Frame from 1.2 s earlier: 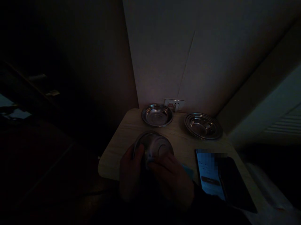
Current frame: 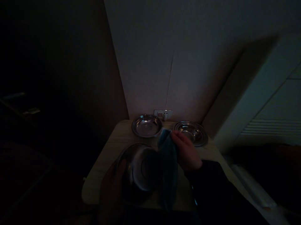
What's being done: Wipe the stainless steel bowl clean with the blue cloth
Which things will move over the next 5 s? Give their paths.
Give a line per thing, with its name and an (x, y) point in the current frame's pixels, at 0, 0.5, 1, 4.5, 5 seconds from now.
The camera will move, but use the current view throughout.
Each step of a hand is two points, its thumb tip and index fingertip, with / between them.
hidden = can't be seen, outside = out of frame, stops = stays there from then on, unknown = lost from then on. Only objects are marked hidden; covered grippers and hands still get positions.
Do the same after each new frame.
stainless steel bowl: (140, 173) (141, 177) (144, 181) hidden (136, 162)
blue cloth: (168, 164) (157, 164) (167, 163) (143, 167) (141, 148)
left hand: (125, 158)/(127, 156) (127, 162)/(133, 160) (128, 169)/(133, 166) unknown
right hand: (173, 131)/(170, 133) (147, 182)/(140, 165) (168, 163)/(167, 161) (140, 173)/(133, 169) (137, 163)/(134, 159)

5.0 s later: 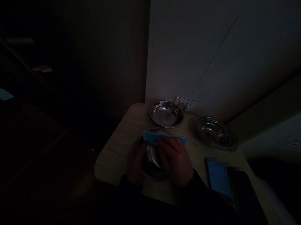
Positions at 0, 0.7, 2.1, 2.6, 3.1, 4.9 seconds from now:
blue cloth: (165, 140) (164, 151) (163, 157) (166, 165) (159, 168) (166, 151)
left hand: (144, 144)/(146, 139) (144, 143)/(147, 140) (130, 143)/(142, 148) (127, 145)/(142, 149) (128, 152)/(139, 154) unknown
right hand: (159, 157)/(155, 151) (164, 156)/(159, 153) (147, 168)/(145, 163) (142, 178)/(140, 170) (150, 176)/(143, 168) (167, 154)/(162, 149)

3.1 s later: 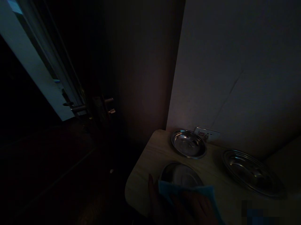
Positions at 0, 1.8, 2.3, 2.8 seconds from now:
stainless steel bowl: (181, 184) hidden (183, 189) (187, 189)
blue cloth: (187, 195) (192, 180) (195, 179) (189, 194)
right hand: (180, 202)/(173, 192) (193, 183)/(188, 177) (183, 185)/(178, 179) (180, 191)/(175, 185)

